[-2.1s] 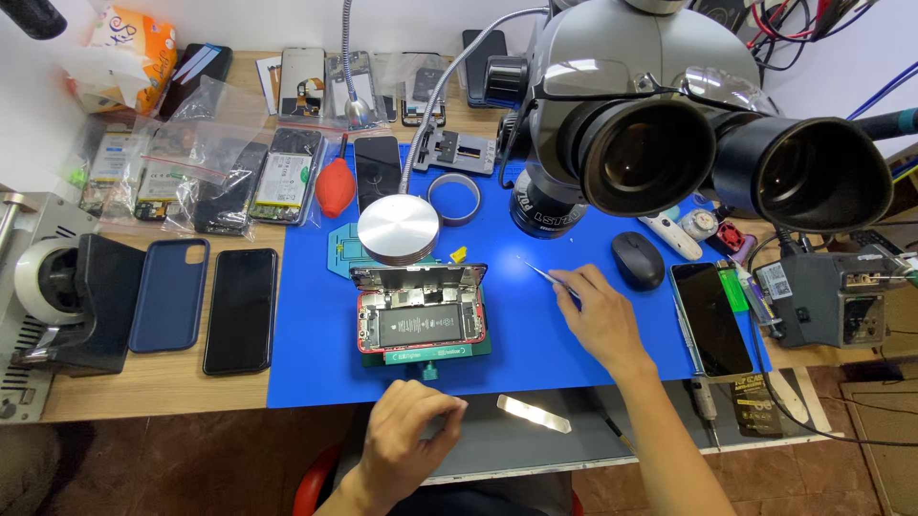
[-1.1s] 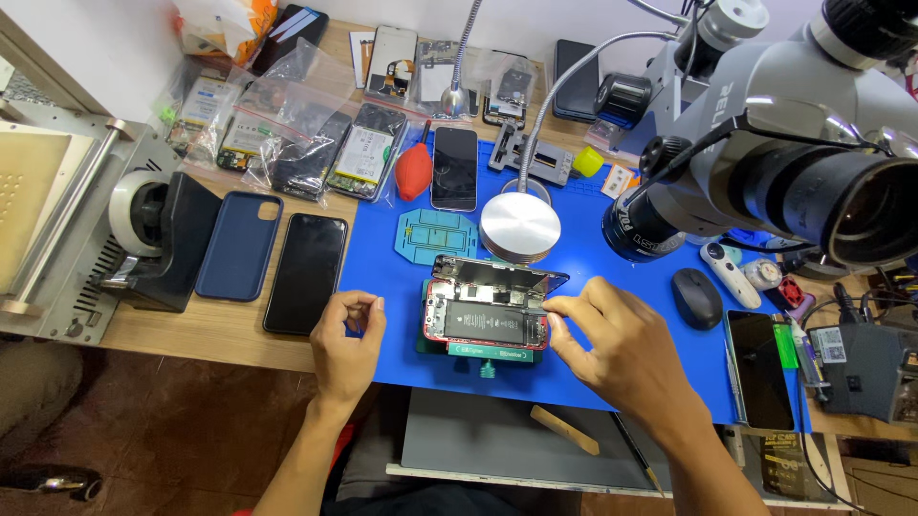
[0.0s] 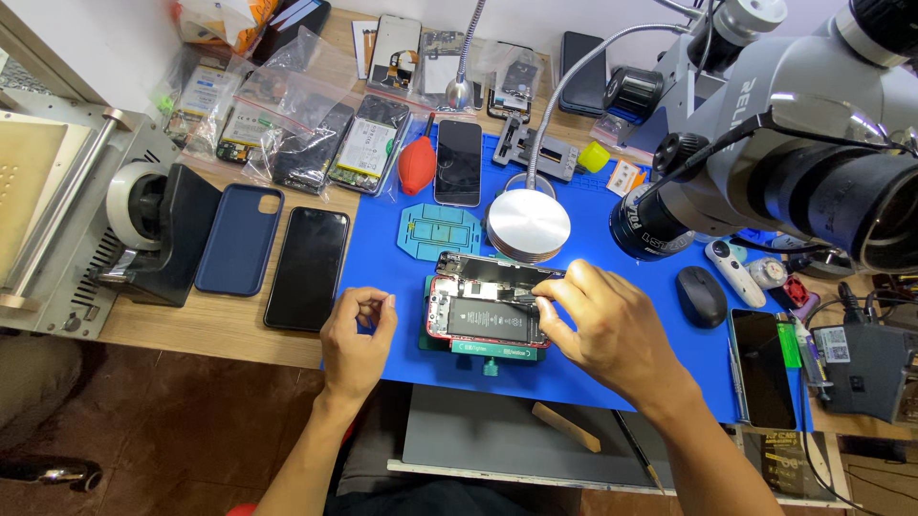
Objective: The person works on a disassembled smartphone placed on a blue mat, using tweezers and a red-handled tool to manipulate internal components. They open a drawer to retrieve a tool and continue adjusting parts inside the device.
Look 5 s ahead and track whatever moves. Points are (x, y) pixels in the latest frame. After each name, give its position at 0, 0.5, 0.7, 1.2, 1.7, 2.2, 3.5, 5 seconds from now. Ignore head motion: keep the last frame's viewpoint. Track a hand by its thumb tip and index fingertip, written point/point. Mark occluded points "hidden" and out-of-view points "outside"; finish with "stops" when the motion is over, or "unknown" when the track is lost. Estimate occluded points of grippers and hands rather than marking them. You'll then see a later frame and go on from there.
silver precision screwdriver: (531, 294) (523, 293) (512, 291) (509, 290) (520, 288) (521, 286) (521, 285) (510, 293)
right hand: (541, 297)/(545, 297) (533, 293)/(540, 294) (527, 304)/(535, 299) (523, 290)/(539, 292) (531, 296)/(546, 296) (529, 293)/(543, 291) (529, 292)/(541, 290) (520, 299)/(535, 301)

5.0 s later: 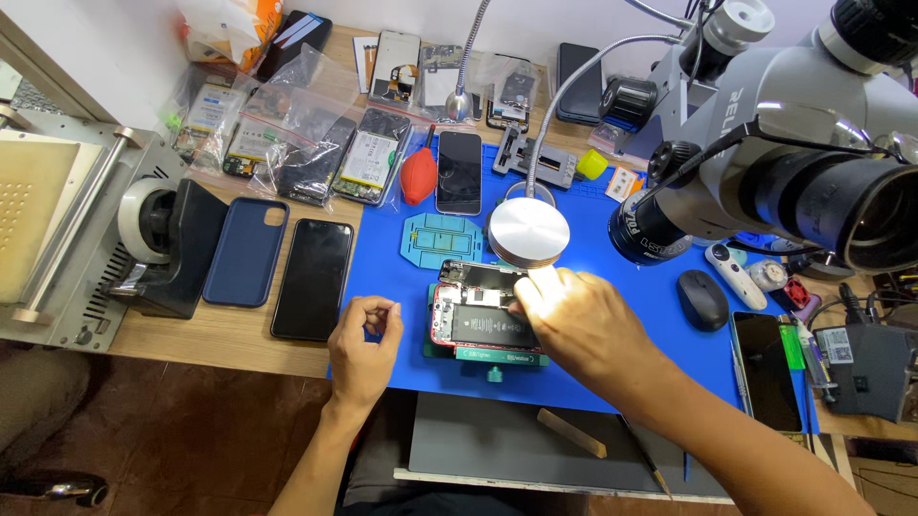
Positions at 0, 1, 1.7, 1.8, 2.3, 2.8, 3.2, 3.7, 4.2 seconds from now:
silver precision screwdriver: (511, 298) (512, 296) (523, 296) (526, 298) (548, 301) (561, 317) (557, 319) stops
left hand: (393, 304)/(390, 308) (393, 304)/(389, 308) (395, 304)/(391, 308) (395, 304)/(391, 308) (394, 306)/(391, 307) (432, 307)/(429, 303) (454, 317)/(456, 312) (451, 317)/(454, 312) (460, 316)/(459, 311)
right hand: (520, 304)/(535, 306) (526, 300)/(540, 300) (535, 304)/(547, 301) (537, 305)/(550, 302) (551, 312)/(552, 304) (555, 319)/(552, 311) stops

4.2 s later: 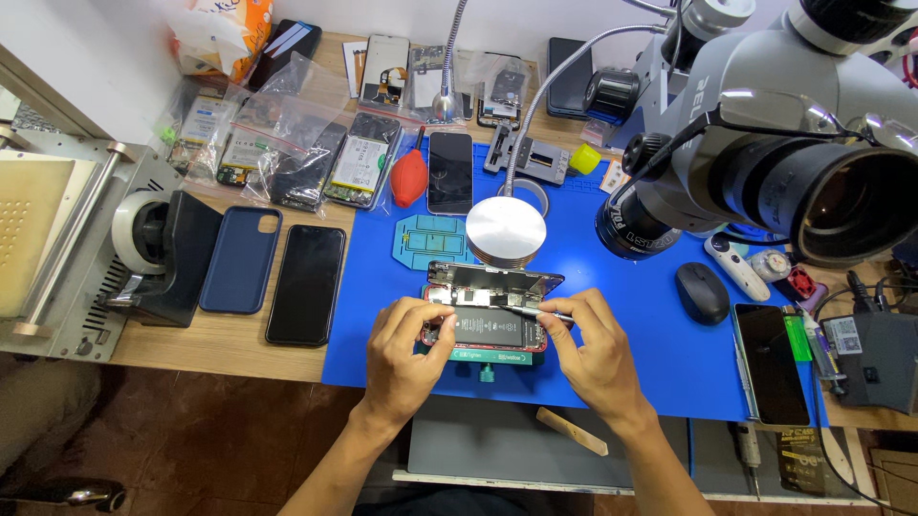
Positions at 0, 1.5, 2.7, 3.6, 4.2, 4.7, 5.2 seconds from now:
silver precision screwdriver: (545, 314) (545, 313) (531, 301) (548, 312) (571, 330) (636, 299) (555, 294)
left hand: (450, 317)/(449, 312) (455, 317)/(456, 314) (457, 316)/(456, 316) (477, 319)/(473, 315) (500, 310)/(483, 312) (459, 307)/(435, 310) (451, 284)/(444, 265)
right hand: (545, 318)/(542, 310) (544, 316)/(541, 308) (535, 306)/(531, 298) (549, 312)/(546, 305) (574, 331)/(565, 323) (643, 305)/(659, 286) (529, 293)/(537, 291)

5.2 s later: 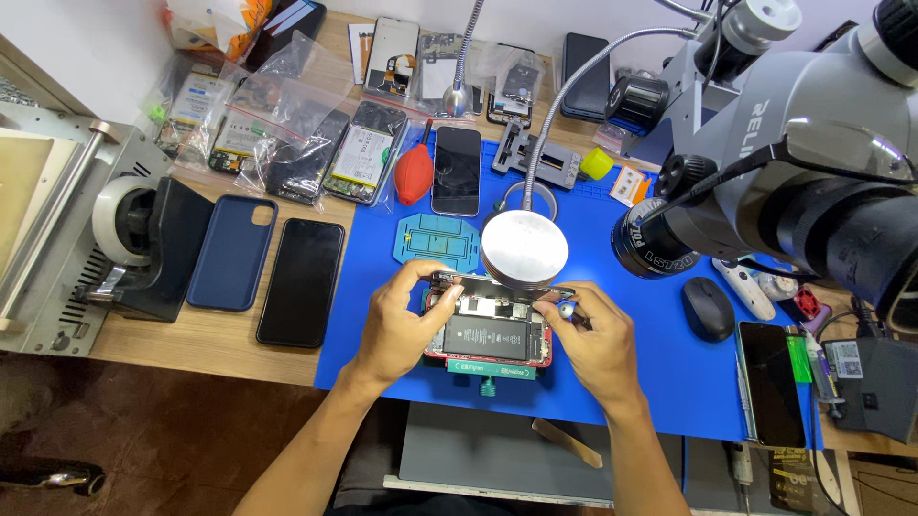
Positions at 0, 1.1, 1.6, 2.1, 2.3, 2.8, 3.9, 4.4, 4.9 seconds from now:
silver precision screwdriver: (565, 307) (555, 304) (567, 305) (585, 333) (583, 321) (563, 315) hidden hidden hidden
right hand: (538, 304)/(547, 303) (532, 300)/(536, 291) (525, 308)/(537, 287) (584, 339)/(638, 302) (572, 329)/(609, 320) (560, 310)/(576, 310) (524, 314)/(562, 309) (555, 299)/(560, 308) (529, 307)/(561, 310)

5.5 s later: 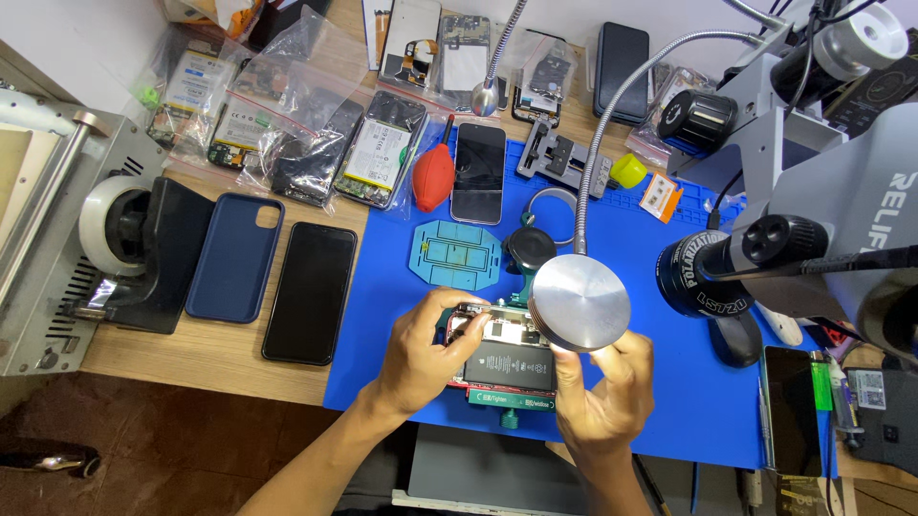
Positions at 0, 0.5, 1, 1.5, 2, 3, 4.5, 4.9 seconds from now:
silver precision screwdriver: hidden hidden hidden hidden hidden (668, 391) (672, 305) (691, 319)
left hand: (482, 319)/(474, 302) (482, 319)/(475, 302) (482, 319)/(475, 302) (482, 319)/(474, 302) (481, 320)/(474, 303) (483, 326)/(475, 288) (626, 350)/(612, 305) (620, 354)/(609, 312)
right hand: (565, 346)/(587, 345) (582, 355)/(592, 345) (584, 348)/(594, 343) (567, 352)/(583, 353) (575, 352)/(601, 347) (690, 396)/(728, 393) (686, 301)/(709, 288) (707, 316)/(731, 303)

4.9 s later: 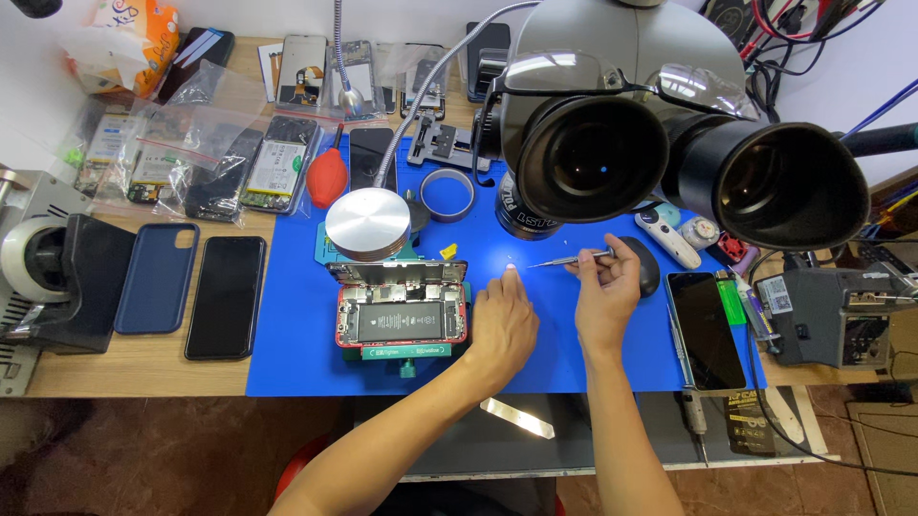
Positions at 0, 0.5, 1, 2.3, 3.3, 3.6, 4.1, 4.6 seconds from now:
silver precision screwdriver: (577, 259) (592, 287) (480, 305) (472, 297) (562, 259) (564, 258) (581, 260) (581, 288)
left hand: (530, 308)/(512, 271) (532, 339)/(517, 302) (428, 366)/(420, 369) (401, 355)/(395, 355) (545, 338)/(530, 301) (548, 326)/(531, 294) (543, 325)/(527, 288) (518, 354)/(532, 343)
right hand: (587, 252)/(607, 237) (612, 290)/(636, 274) (493, 307)/(513, 287) (488, 298)/(508, 278) (578, 255)/(596, 241) (577, 255)/(596, 239) (596, 259)/(616, 245) (582, 292)/(590, 289)

